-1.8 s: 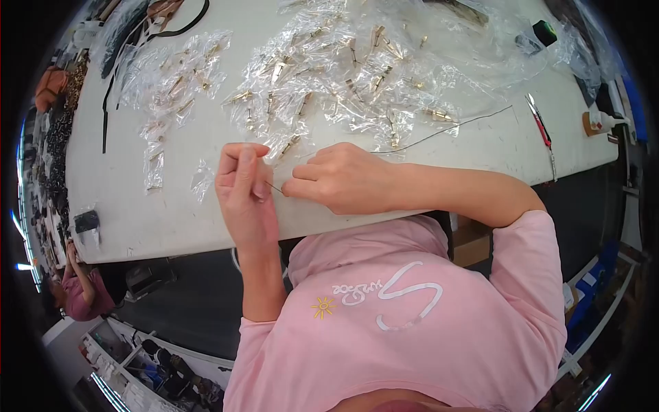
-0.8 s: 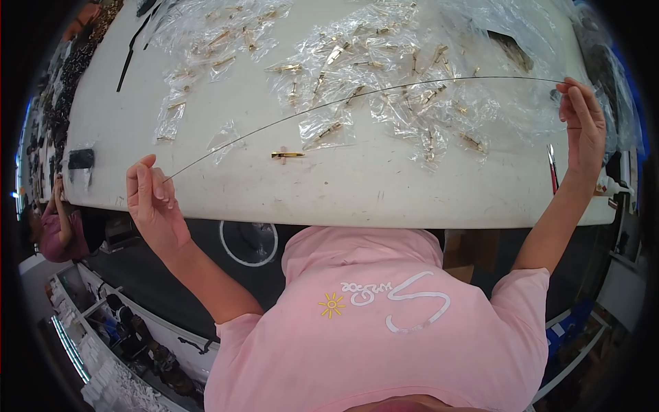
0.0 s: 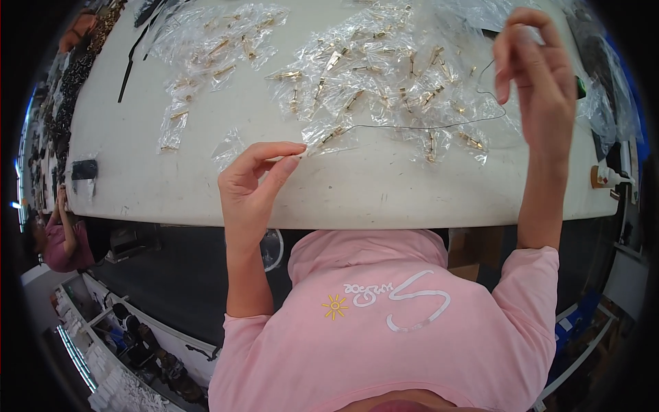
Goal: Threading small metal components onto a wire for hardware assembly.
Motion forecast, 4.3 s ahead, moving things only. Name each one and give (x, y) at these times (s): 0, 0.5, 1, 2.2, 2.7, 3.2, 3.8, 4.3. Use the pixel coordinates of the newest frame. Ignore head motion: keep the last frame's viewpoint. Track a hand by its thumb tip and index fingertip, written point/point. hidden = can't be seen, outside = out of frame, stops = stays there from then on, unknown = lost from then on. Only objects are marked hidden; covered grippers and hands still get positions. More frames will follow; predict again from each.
thin black thread: (453, 125) (490, 96) (496, 99) (482, 113) (499, 86) (485, 84) stops
gold metal clasp: (286, 158) (356, 162) (369, 123) (345, 127) (364, 104) (351, 116) (334, 113) (347, 119)
left hand: (296, 161)/(294, 150) (345, 138)/(357, 130) (359, 137)/(363, 140) (344, 140)/(342, 142) (364, 124)/(368, 113) (344, 132)/(348, 126) (326, 128)/(338, 125) (341, 138)/(349, 136)
right hand: (523, 34)/(500, 21) (375, 143)/(366, 141) (384, 109)/(388, 116) (526, 59)/(526, 62) (404, 81)/(379, 100) (382, 112)/(380, 118) (391, 103)/(394, 113) (387, 118)/(379, 120)

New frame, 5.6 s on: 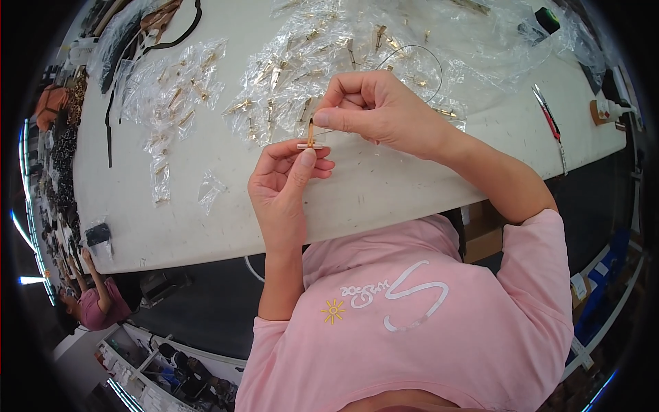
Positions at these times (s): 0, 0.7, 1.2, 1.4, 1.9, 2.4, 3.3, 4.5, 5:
gold metal clasp: (310, 137) (297, 138) (321, 140) (317, 140) (314, 138) (316, 137) (292, 142) (296, 144) (304, 148)
left hand: (309, 154)/(307, 144) (287, 152)/(299, 140) (315, 156)/(310, 140) (311, 155)/(311, 142) (309, 150)/(308, 140) (311, 148)/(307, 137) (281, 156)/(281, 147) (283, 160)/(288, 151) (295, 162)/(294, 156)
right hand: (319, 119)/(326, 124) (315, 114)/(311, 122) (318, 118)/(338, 128) (320, 116)/(332, 129) (320, 122)/(325, 127) (325, 120)/(327, 125) (334, 128)/(308, 119) (330, 144)/(314, 140) (329, 146)/(315, 144)

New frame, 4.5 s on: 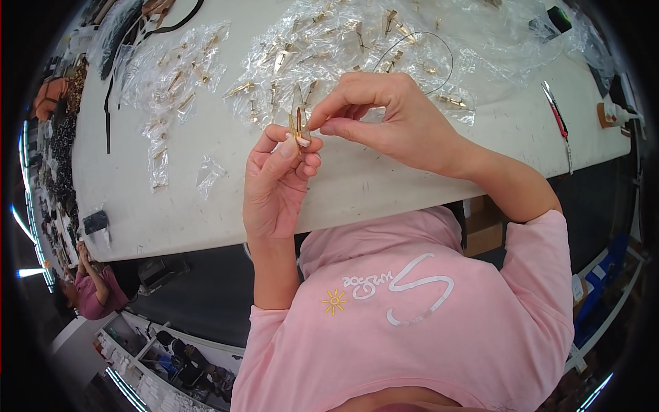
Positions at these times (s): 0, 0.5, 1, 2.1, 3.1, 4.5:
thin black thread: (442, 39) (442, 39) (433, 32) (358, 120) (334, 109) (320, 193)
gold metal clasp: (300, 127) (309, 131) (308, 127) (339, 144) (172, 146) (267, 141)
left hand: (286, 143)/(291, 134) (298, 145)/(297, 140) (302, 140)/(296, 134) (328, 157)/(321, 152) (178, 169)/(172, 156) (262, 156)/(249, 143)
right hand: (336, 127)/(320, 123) (335, 130)/(320, 127) (329, 126)/(308, 114) (340, 111)/(332, 105) (601, 96)/(591, 64) (295, 173)/(294, 144)

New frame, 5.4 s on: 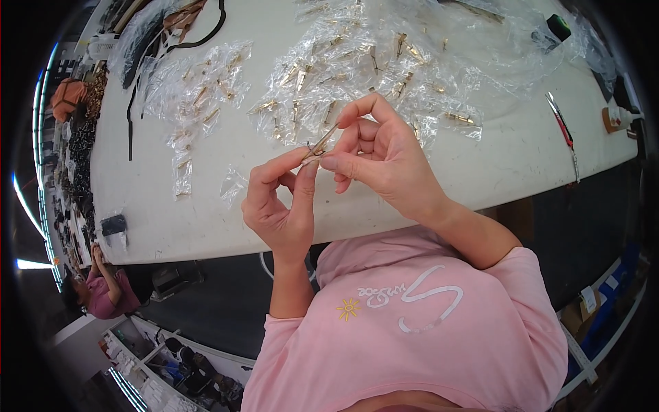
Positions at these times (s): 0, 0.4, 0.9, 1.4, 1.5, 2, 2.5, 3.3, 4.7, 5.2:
thin black thread: (350, 188) (354, 182) (353, 181) (350, 177) (349, 176) (346, 180) (381, 113) (420, 139) (417, 132) (419, 131)
gold metal clasp: (317, 149) (305, 167) (313, 171) (307, 167) (306, 165) (310, 172) (273, 178) (267, 192) (268, 207) (271, 208)
left hand: (308, 165)/(294, 156) (294, 176)/(301, 161) (298, 178)/(307, 169) (296, 169)/(301, 162) (294, 169)/(298, 163) (295, 177)/(298, 167) (262, 184)/(260, 178) (258, 201)/(259, 195) (266, 219)/(271, 195) (270, 218)/(273, 195)
right hand: (332, 162)/(340, 132) (348, 147)/(333, 137) (351, 158)/(349, 156) (341, 143)/(332, 136) (338, 150)/(324, 136) (349, 155)/(347, 153) (537, 70)/(523, 61) (619, 106)/(615, 91) (328, 204)/(312, 199) (330, 197)/(314, 190)

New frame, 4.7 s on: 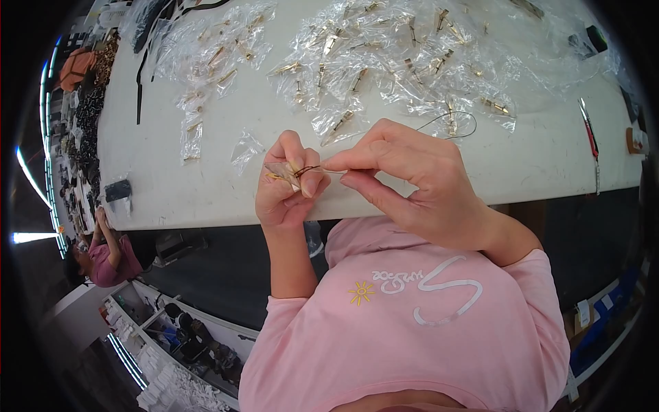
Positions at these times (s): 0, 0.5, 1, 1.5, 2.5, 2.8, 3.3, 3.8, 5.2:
thin black thread: (460, 112) (462, 112) (462, 112) (462, 113) (465, 114) (469, 116) (395, 114) (426, 139) (447, 112)
gold metal clasp: (286, 176) (290, 177) (291, 176) (291, 175) (351, 190) (336, 187) (266, 178) (247, 185) (273, 187)
left hand: (283, 189)/(290, 163) (288, 188)/(292, 163) (287, 186)/(293, 161) (289, 185)/(294, 162) (336, 192)/(336, 175) (322, 190)/(324, 175) (265, 191)/(266, 172) (245, 200)/(246, 178) (268, 189)/(281, 174)
right hand: (356, 178)/(340, 171) (359, 171)/(343, 161) (357, 169)/(342, 160) (353, 171)/(340, 160) (358, 178)/(341, 178) (349, 160)/(345, 161) (576, 69)/(561, 52) unknown

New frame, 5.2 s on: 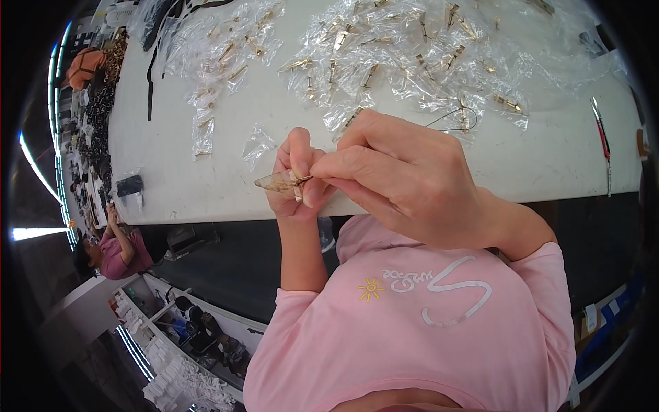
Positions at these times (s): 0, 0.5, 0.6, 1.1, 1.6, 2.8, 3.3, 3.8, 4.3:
left hand: (278, 185)/(291, 170) (296, 190)/(295, 166) (297, 192)/(296, 167) (296, 189)/(295, 168) (289, 179)/(296, 167) (292, 183)/(296, 166) stops
right hand: (338, 177)/(320, 166) (346, 173)/(329, 166) (347, 172)/(331, 165) (348, 173)/(332, 166) (345, 178)/(334, 168) (346, 177)/(342, 171) stops

